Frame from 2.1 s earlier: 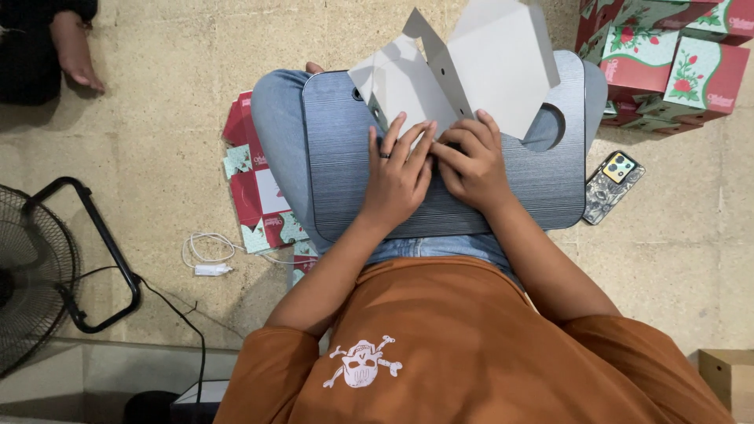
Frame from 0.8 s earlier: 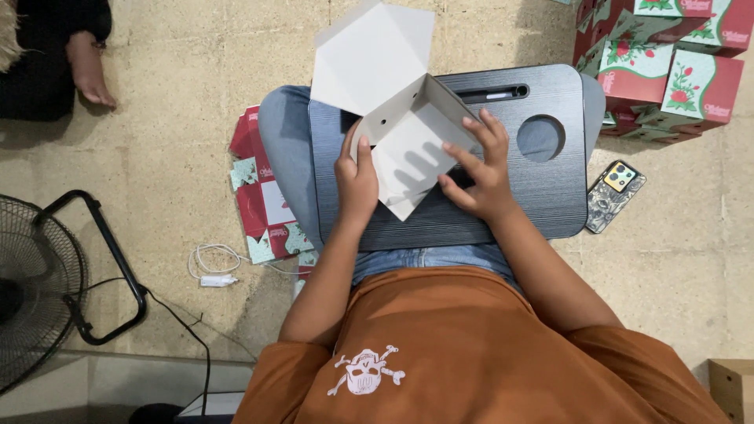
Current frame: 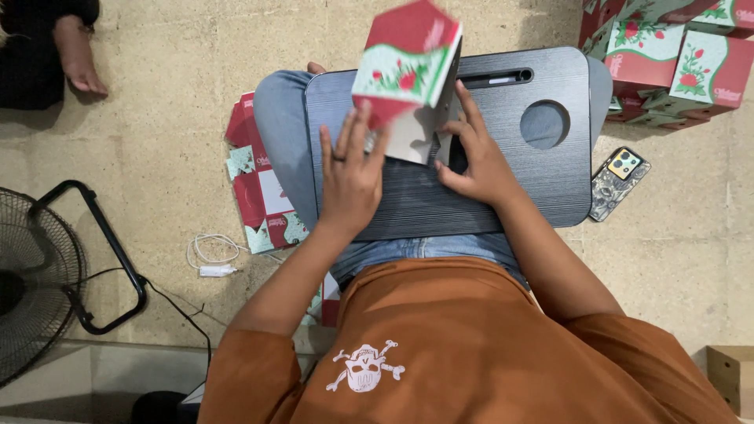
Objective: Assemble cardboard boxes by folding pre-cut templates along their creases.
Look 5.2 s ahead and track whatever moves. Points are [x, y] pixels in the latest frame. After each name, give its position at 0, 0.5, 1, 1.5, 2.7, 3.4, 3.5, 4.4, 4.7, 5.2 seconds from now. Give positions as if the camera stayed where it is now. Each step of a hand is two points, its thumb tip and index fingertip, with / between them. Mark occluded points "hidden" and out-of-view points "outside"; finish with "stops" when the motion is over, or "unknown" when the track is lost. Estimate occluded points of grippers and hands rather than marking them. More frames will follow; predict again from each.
red and mint floral cardboard box: [412, 94] [375, 87] [379, 86] [388, 83] [364, 124] [361, 120] [362, 118] [363, 121] [361, 111] [365, 119]
left hand: [374, 148]/[389, 124] [352, 127]/[302, 96] [341, 145]/[370, 111] [367, 152]/[392, 123] [349, 154]/[311, 129] [385, 196]/[402, 149] [383, 193]/[401, 150] [404, 166]/[413, 157] [390, 157]/[390, 152] [396, 138]/[406, 131]
right hand: [429, 164]/[441, 132] [455, 157]/[432, 130] [460, 155]/[431, 124] [460, 159]/[432, 131] [457, 157]/[431, 142] [458, 156]/[432, 143] [455, 157]/[432, 143] [455, 146]/[449, 141] [454, 141]/[451, 136] [435, 143]/[454, 133]

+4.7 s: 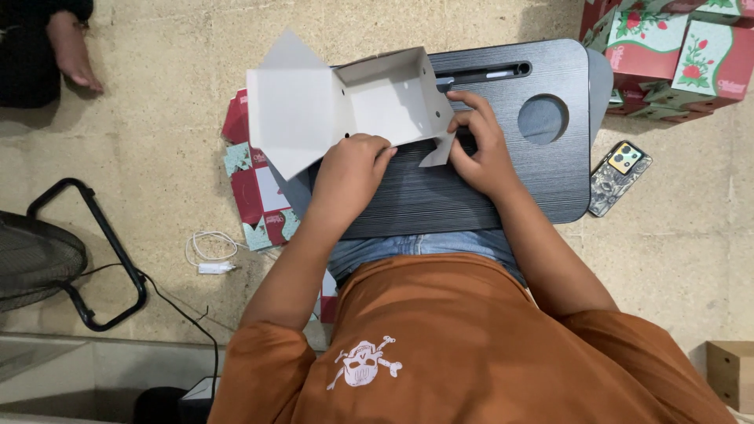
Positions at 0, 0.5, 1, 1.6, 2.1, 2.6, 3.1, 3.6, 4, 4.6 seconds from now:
red and mint floral cardboard box: [359, 106] [363, 114] [368, 101] [378, 109] [374, 105] [380, 113] [375, 117] [373, 115] [386, 106] [381, 106]
left hand: [389, 153]/[389, 148] [395, 133]/[405, 126] [404, 132]/[413, 112] [434, 140]/[433, 123] [426, 133]/[429, 136] [417, 147]/[435, 128] [363, 178]/[394, 160] [387, 179]/[394, 168] [419, 138]/[410, 136] [418, 135]/[427, 113]
right hand: [454, 136]/[451, 131] [435, 138]/[454, 127] [456, 115]/[468, 117] [448, 125]/[432, 107] [449, 126]/[446, 121] [448, 123]/[453, 125] [441, 129]/[447, 129] [440, 126]/[447, 127] [456, 115]/[461, 120] [444, 125]/[450, 126]

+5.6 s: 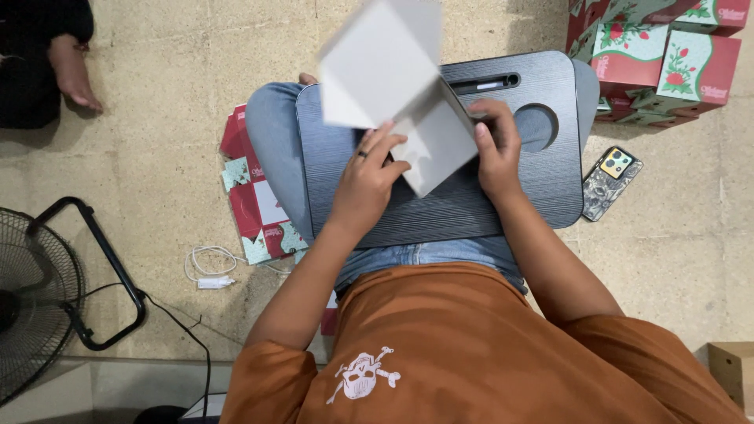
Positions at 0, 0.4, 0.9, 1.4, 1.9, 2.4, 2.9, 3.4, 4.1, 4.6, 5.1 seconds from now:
red and mint floral cardboard box: [412, 108] [417, 129] [414, 130] [425, 143] [421, 140] [423, 142] [417, 138] [422, 145] [434, 167] [437, 167] [441, 163]
left hand: [392, 160]/[405, 168] [378, 176]/[395, 184] [379, 135]/[342, 101] [381, 122]/[371, 94] [386, 115]/[385, 105] [390, 117]/[384, 122] [381, 116]/[377, 119] [390, 124]/[365, 97] [383, 111]/[366, 78] [396, 111]/[398, 93] [410, 98]/[409, 90]
right hand: [480, 124]/[473, 107] [455, 130]/[469, 120] [444, 139]/[473, 117] [482, 97]/[470, 106] [431, 112]/[437, 96] [431, 108]/[439, 111] [435, 109]/[439, 95] [438, 106]/[437, 97] [442, 96]/[439, 107] [448, 92]/[442, 80] [442, 95]/[443, 79]

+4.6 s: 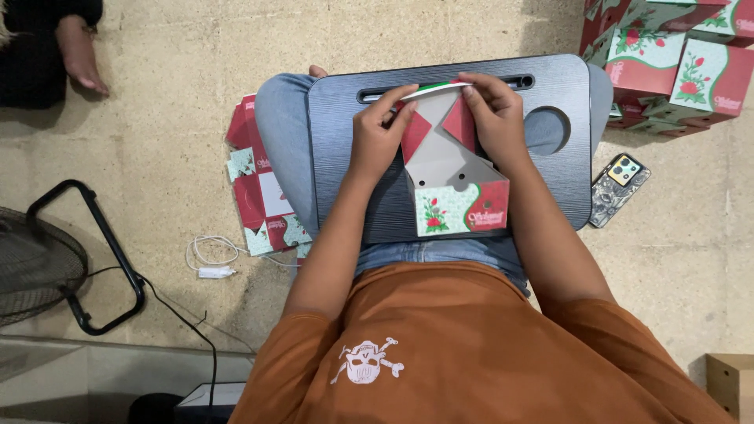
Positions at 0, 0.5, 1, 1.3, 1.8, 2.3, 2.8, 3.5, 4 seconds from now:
red and mint floral cardboard box: [451, 165] [455, 162] [450, 157] [454, 157] [448, 158] [450, 152] [444, 149] [437, 155] [447, 153]
left hand: [413, 106]/[416, 89] [428, 93]/[427, 86] [441, 106]/[434, 95] [432, 101]/[435, 107] [434, 100]/[437, 105] [414, 90]/[427, 103] [409, 90]/[410, 121] [403, 88]/[400, 108] [432, 118]/[398, 50]
right hand: [466, 90]/[460, 77] [460, 92]/[462, 77] [455, 94]/[467, 103] [449, 98]/[455, 102] [442, 104]/[450, 102] [477, 83]/[457, 93] [476, 81]/[470, 109] [435, 117]/[456, 73] [471, 96]/[494, 38]

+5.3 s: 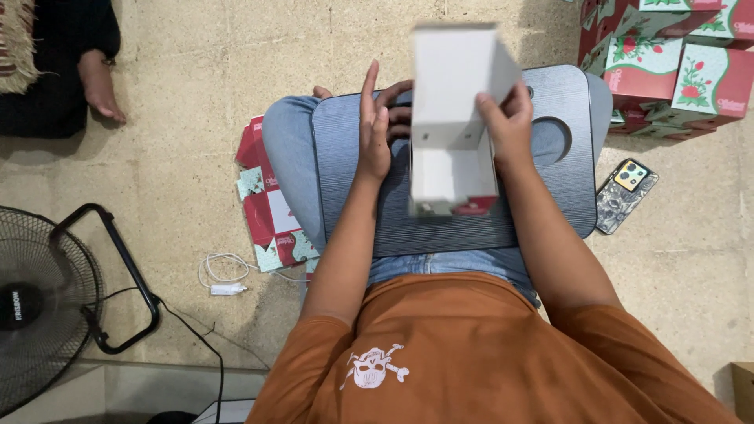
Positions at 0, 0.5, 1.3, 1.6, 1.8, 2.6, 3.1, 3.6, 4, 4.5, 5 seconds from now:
red and mint floral cardboard box: [457, 130] [488, 109] [457, 101] [431, 94] [427, 96] [442, 110] [421, 112] [458, 128] [458, 128] [421, 113] [425, 116]
left hand: [385, 107]/[372, 65] [475, 193]/[417, 112] [470, 172]/[375, 102] [441, 148]/[362, 94] [442, 151]/[371, 93] [449, 148]/[409, 116] [445, 152]/[361, 99] [468, 176]/[439, 136] [468, 179]/[429, 139] [433, 168]/[376, 107] [431, 162]/[381, 97]
right hand: [482, 96]/[495, 72] [518, 91]/[568, 77] [497, 111]/[504, 87] [482, 166]/[473, 90] [469, 135]/[474, 83] [507, 130]/[465, 92] [472, 125]/[454, 104] [485, 118]/[474, 95] [487, 108]/[479, 84] [471, 128]/[443, 89] [467, 120]/[450, 88]

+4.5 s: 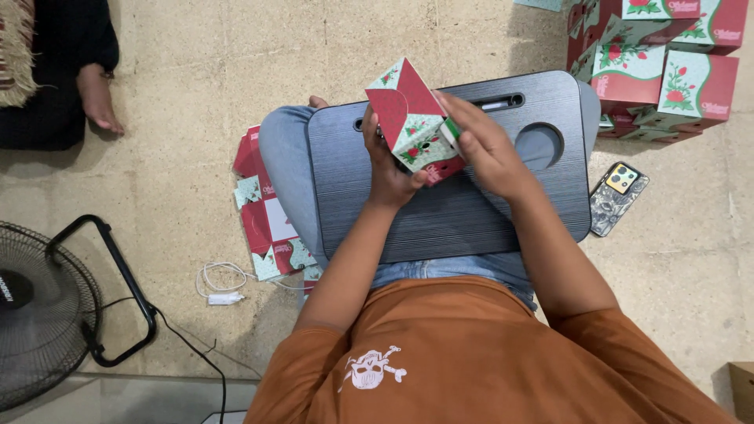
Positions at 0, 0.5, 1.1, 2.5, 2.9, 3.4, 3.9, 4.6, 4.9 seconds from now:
red and mint floral cardboard box: [416, 120] [419, 123] [412, 121] [393, 114] [400, 116] [394, 112] [427, 107] [504, 63] [753, 34]
left hand: [428, 174]/[371, 116] [426, 168]/[376, 105] [409, 167]/[361, 109] [378, 142]/[350, 106] [400, 153]/[357, 105] [408, 153]/[350, 113] [400, 167]/[392, 134] [382, 127]/[390, 125] [395, 127]/[405, 128]
right hand: [465, 134]/[437, 97] [460, 126]/[443, 95] [484, 127]/[434, 89] [440, 142]/[428, 112] [453, 135]/[431, 115] [445, 140]/[444, 120] [476, 117]/[463, 102] [484, 134]/[541, 76] [731, 37]/outside

